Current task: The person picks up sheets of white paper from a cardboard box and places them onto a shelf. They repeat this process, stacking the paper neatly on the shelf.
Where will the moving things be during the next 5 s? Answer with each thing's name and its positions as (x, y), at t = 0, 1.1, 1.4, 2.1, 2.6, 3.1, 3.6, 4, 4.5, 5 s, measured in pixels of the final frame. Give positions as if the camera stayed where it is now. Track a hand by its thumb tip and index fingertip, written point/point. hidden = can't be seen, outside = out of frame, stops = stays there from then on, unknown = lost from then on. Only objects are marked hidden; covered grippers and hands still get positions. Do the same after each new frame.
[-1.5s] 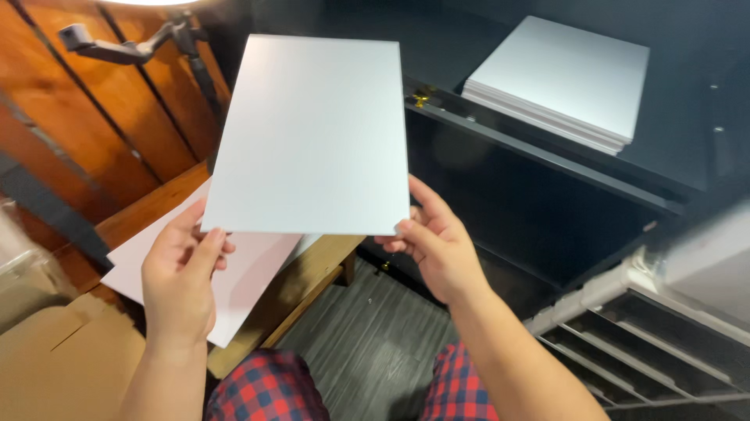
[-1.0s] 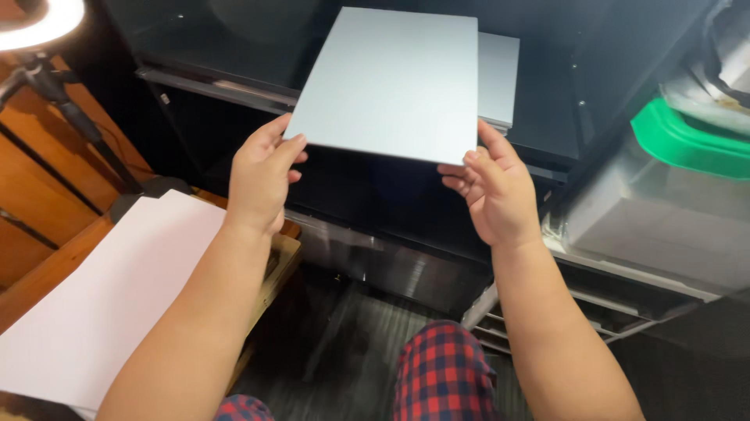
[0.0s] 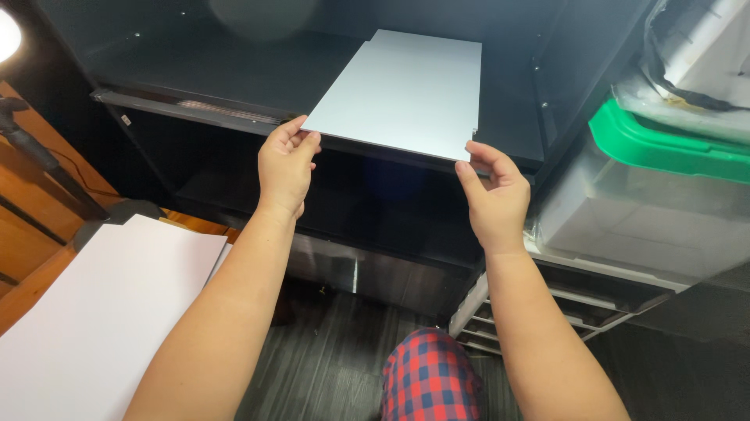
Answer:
white paper sheet: (402, 96) (414, 74) (414, 74) (412, 75) (401, 75) stops
white paper sheet: (96, 322) (96, 322) (96, 322) (96, 322) (96, 322) (96, 322) (96, 322) (98, 337) stops
left hand: (317, 135)/(305, 118) (335, 107)/(336, 100) (336, 106)/(336, 98) (334, 107)/(336, 100) (312, 134)/(308, 119) (88, 364)/(78, 355) outside outside outside outside
right hand: (460, 164)/(472, 144) (468, 130)/(465, 122) (467, 129)/(466, 121) (475, 127)/(474, 120) (485, 130)/(487, 119) (306, 267)/(304, 257) (178, 418)/(158, 379) outside/(121, 406) outside/(122, 411) outside

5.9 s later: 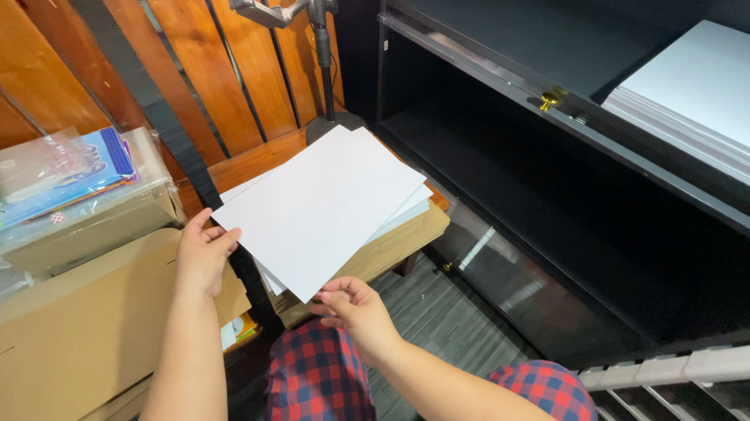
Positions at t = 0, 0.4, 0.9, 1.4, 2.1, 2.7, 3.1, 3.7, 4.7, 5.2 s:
white paper sheet: (319, 207) (323, 212) (336, 205) (330, 209) (329, 208) (329, 208) (334, 191) (507, 91) outside outside
left hand: (238, 229)/(210, 210) (243, 241)/(213, 224) (247, 275)/(245, 259) (264, 293)/(247, 274) (270, 292)/(263, 265) (264, 288)/(257, 266) (260, 276)/(254, 255) (401, 176)/(389, 135) (617, 126)/(605, 96) (609, 122)/(598, 96)
right hand: (323, 295)/(325, 291) (350, 287)/(358, 282) (396, 267)/(398, 262) (406, 263)/(412, 242) (409, 265)/(401, 246) (404, 269)/(398, 246) (416, 256)/(408, 234) (592, 207)/(598, 173) outside outside

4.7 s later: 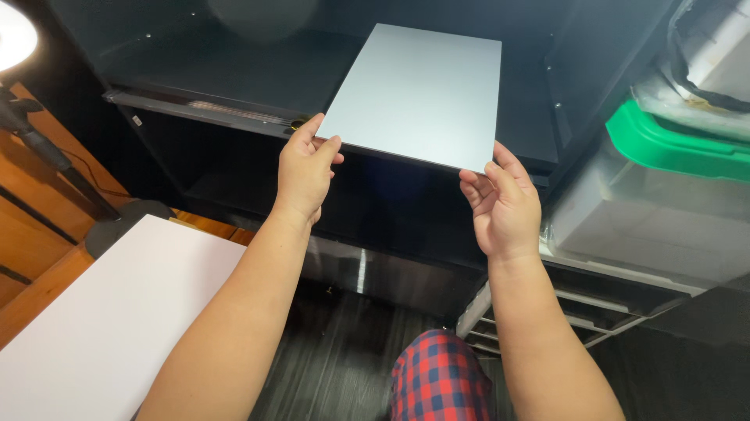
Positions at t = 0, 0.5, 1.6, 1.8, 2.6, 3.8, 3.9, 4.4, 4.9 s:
white paper sheet: (422, 91) (421, 98) (419, 77) (418, 78) (420, 76) (410, 74) stops
left hand: (334, 141)/(319, 118) (329, 139)/(315, 119) (344, 108)/(335, 99) (346, 107)/(336, 98) (347, 105)/(338, 99) (325, 223)/(318, 202) (289, 268)/(286, 248) outside outside
right hand: (491, 163)/(490, 142) (494, 165)/(516, 142) (488, 133)/(488, 124) (488, 131)/(487, 123) (487, 129)/(487, 122) (480, 173)/(486, 164) (440, 196)/(443, 188) (279, 314)/(275, 307) (187, 391)/(173, 349)

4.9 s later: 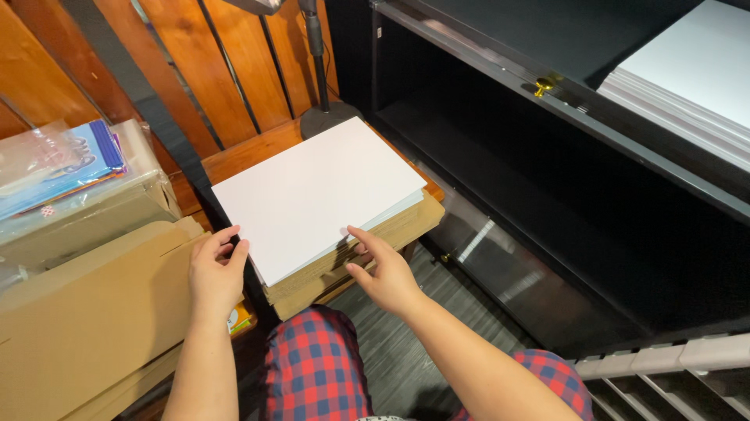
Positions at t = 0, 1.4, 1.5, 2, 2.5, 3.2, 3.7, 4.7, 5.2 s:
left hand: (244, 243)/(237, 230) (230, 203)/(211, 188) (229, 202)/(211, 189) (226, 199)/(211, 188) (231, 221)/(214, 213) (246, 249)/(235, 250) (256, 266)/(236, 245) (259, 264)/(242, 242) (254, 263)/(242, 241)
right hand: (349, 266)/(352, 229) (322, 283)/(320, 269) (322, 284)/(315, 263) (321, 284)/(319, 257) (346, 271)/(345, 258) (377, 251)/(380, 242) (382, 254)/(398, 229) (369, 284)/(391, 230) (380, 274)/(390, 231)

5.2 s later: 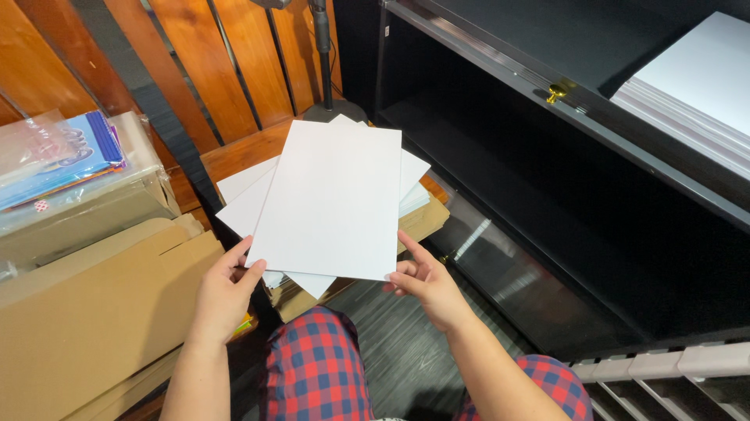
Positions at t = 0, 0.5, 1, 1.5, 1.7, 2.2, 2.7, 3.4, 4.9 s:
white paper sheet: (333, 196) (332, 195) (357, 155) (500, 87) (575, 86) (659, 113) (663, 107) (696, 96) (714, 80)
left hand: (260, 265)/(247, 242) (256, 262)/(248, 244) (278, 226)/(266, 200) (437, 151)/(421, 113) (515, 134)/(502, 97) (617, 123)/(600, 91) (608, 123)/(585, 95) (639, 101)/(630, 73) (649, 82)/(650, 69)
right hand: (390, 278)/(399, 234) (391, 276)/(395, 241) (432, 250)/(433, 207) (628, 217)/(650, 168) (715, 221)/(741, 176) outside outside outside outside

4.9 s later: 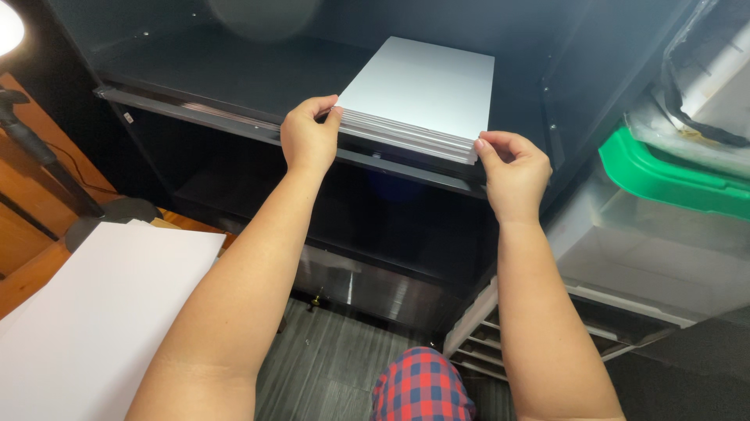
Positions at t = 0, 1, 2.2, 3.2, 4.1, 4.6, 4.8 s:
white paper sheet: (424, 84) (408, 84) stops
left hand: (339, 111)/(337, 101) (115, 365)/(107, 344) outside/(32, 420) outside/(33, 420) outside outside outside
right hand: (479, 142)/(484, 134) (331, 275)/(329, 269) (151, 410)/(135, 382) outside/(136, 385) outside/(168, 414) outside outside/(157, 409)

